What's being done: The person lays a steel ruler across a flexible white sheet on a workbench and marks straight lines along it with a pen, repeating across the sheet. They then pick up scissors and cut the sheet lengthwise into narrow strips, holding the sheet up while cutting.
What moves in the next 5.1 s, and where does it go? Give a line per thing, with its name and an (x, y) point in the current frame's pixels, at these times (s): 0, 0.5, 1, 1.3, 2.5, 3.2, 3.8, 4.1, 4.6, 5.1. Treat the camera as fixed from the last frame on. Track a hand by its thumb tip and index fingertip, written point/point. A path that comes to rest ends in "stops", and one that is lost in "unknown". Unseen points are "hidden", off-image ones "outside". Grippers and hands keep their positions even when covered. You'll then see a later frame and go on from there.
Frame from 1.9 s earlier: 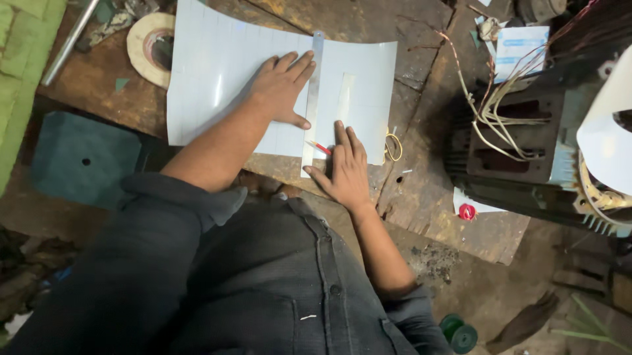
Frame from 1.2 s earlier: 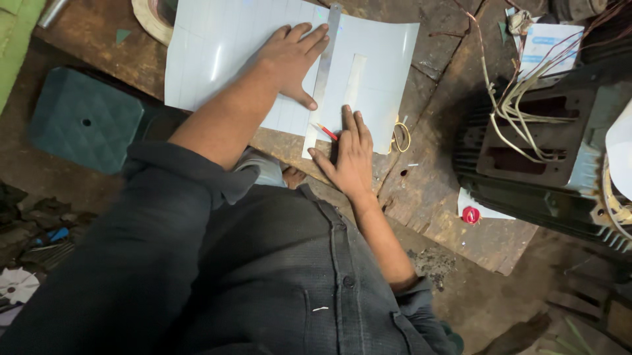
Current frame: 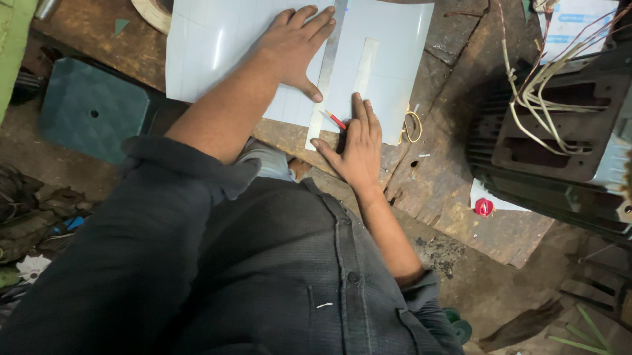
steel ruler: (327, 72) (327, 69) (326, 70) (326, 70) (328, 74) (320, 70) (302, 80) (302, 82) (301, 86) (302, 81)
short red pencil: (337, 121) (337, 121) (336, 121) (337, 121) hidden (356, 89) (330, 153) (356, 149) (354, 143) (352, 137)
narrow white template strip: (366, 67) (366, 67) (366, 67) (366, 67) hidden (368, 71) (323, 145) stops
left hand: (316, 101)/(332, 15) (314, 102)/(331, 17) (313, 102)/(330, 17) (314, 103)/(329, 19) (313, 108)/(324, 35) (304, 103)/(315, 31) (316, 147)/(328, 119) stops
right hand: (315, 141)/(348, 131) (314, 140)/(348, 130) (314, 141)/(347, 130) (315, 141)/(347, 131) outside (360, 99)/(366, 74) (331, 160)/(333, 151) (355, 156)/(362, 138) (339, 138)/(342, 128) (348, 136)/(349, 123)

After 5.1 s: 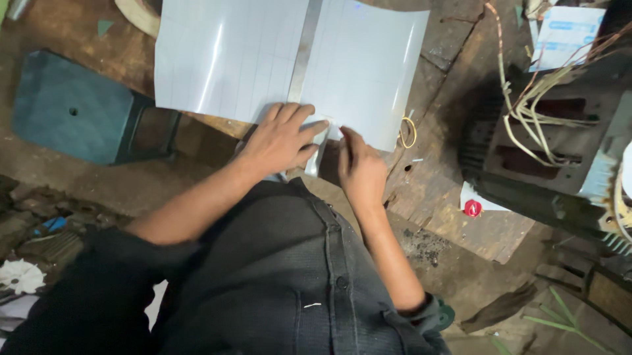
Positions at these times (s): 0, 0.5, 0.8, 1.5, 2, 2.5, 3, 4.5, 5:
steel ruler: (296, 84) (293, 103) (293, 96) (294, 91) (295, 94) (293, 96) (327, 93) (335, 85) (335, 85)
short red pencil: (347, 142) (340, 134) (340, 138) (353, 104) (361, 45) (354, 59) (329, 139) (331, 142) (334, 145)
narrow white template strip: (317, 148) (333, 82) (340, 67) (339, 69) (343, 71) (360, 66) stops
left hand: (312, 149)/(324, 122) (330, 75)/(343, 47) (338, 59)/(349, 30) (338, 57)/(351, 27) (337, 61)/(353, 27) (317, 53)/(335, 27) (329, 104)/(338, 52) (319, 116)/(344, 31) (318, 115)/(344, 32)
right hand: (343, 141)/(344, 128) (343, 142)/(343, 130) (341, 144)/(343, 132) (353, 112)/(354, 102) (360, 48)/(364, 33) (353, 77)/(364, 52) (324, 150)/(341, 142) (312, 158)/(341, 152) (324, 154)/(344, 147)

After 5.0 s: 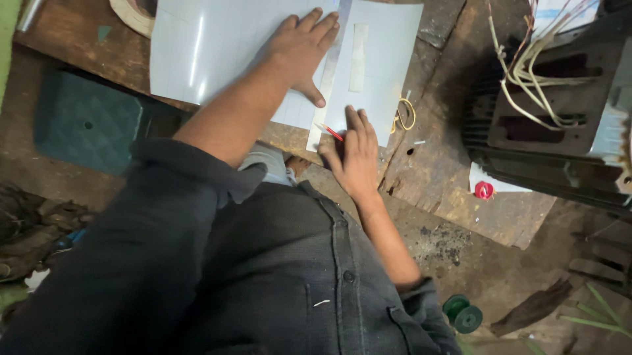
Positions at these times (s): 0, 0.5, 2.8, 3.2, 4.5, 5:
steel ruler: (329, 73) (329, 71) (249, 54) stops
short red pencil: (333, 133) hidden (299, 121) hidden hidden hidden
narrow white template strip: (358, 58) (358, 58) (329, 87) (328, 118) (431, 91) (421, 93)
right hand: (324, 142)/(344, 134) (334, 144)/(330, 125) (301, 106)/(315, 99) (324, 160)/(320, 145) (414, 103)/(429, 96) (409, 106)/(420, 96)

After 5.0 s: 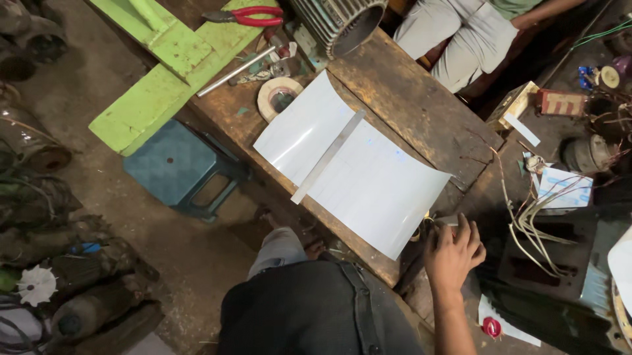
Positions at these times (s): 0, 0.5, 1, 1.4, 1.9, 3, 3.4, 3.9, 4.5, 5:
large flexible white sheet: (351, 168) (351, 168) (351, 168) (351, 168) (351, 168) (337, 164) (337, 165) (357, 171) (359, 164) (341, 147)
steel ruler: (328, 157) (328, 157) (328, 157) (332, 160) (377, 183) (480, 250) stops
narrow white template strip: (447, 221) (437, 229) (428, 238) (444, 241) (452, 278) stops
brass-handled scissors: (426, 217) (426, 217) (426, 217) (426, 217) (426, 217) (426, 217) (430, 227) (401, 317) (364, 254) (367, 250)
right hand: (433, 232)/(443, 227) (438, 242)/(450, 227) (414, 249)/(423, 243) (421, 244)/(429, 226) (385, 242)/(392, 236) (434, 240)/(447, 232) (425, 252)/(443, 241) (389, 318)/(385, 329) (345, 275)/(358, 283) (346, 273)/(364, 274)

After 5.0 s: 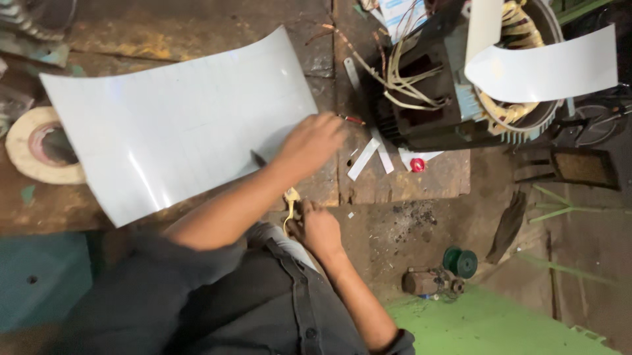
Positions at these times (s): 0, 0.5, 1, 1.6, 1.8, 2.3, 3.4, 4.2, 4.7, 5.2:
large flexible white sheet: (188, 126) (188, 126) (188, 126) (188, 126) (188, 126) (188, 126) (204, 110) (217, 115) (218, 120) (223, 127)
steel ruler: (369, 115) (358, 117) (359, 131) (369, 8) (375, 22) (387, 49) stops
short red pencil: (352, 119) hidden hidden (337, 0) (383, 39) (389, 39) stops
brass-handled scissors: (288, 191) (292, 191) (291, 182) (286, 181) (287, 183) (283, 183) (292, 177) (299, 208) (306, 220) (290, 209)
left hand: (330, 145)/(339, 134) (343, 107)/(349, 97) (336, 111)/(338, 96) (325, 9)/(321, 7) (377, 35)/(375, 34) (374, 4)/outside (202, 154)/(178, 125) (198, 152)/(176, 123) (190, 152)/(161, 120) (188, 152)/(163, 124)
right hand: (288, 222)/(302, 209) (292, 225)/(302, 212) (297, 217)/(303, 201) (303, 211)/(300, 207) (303, 211)/(300, 210) (300, 211)/(299, 208) (299, 205)/(306, 192) (305, 223)/(310, 235) (311, 239)/(318, 249) (298, 228)/(299, 243)

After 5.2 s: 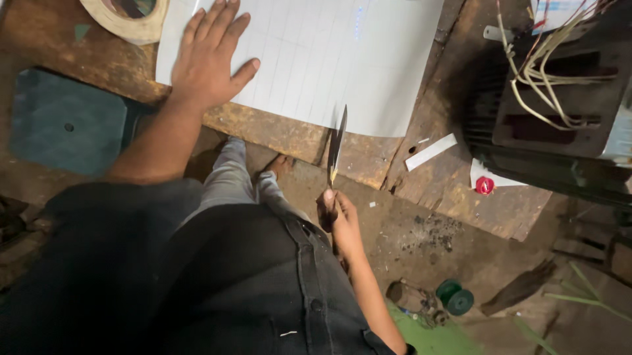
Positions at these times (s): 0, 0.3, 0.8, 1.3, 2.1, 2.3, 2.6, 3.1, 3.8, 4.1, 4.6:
brass-handled scissors: (334, 170) (327, 172) (326, 173) (335, 153) (338, 137) (342, 125) (343, 123) (347, 107) (354, 82) (355, 75) (359, 62)
right hand: (330, 193)/(323, 208) (317, 196)/(313, 209) (313, 197)/(313, 211) (325, 178)/(321, 193) (327, 161)/(325, 180) (334, 147)/(329, 165) (331, 143)/(327, 158) (336, 123)/(331, 143) (344, 96)/(337, 117) (343, 87)/(340, 111) (346, 73)/(346, 99)

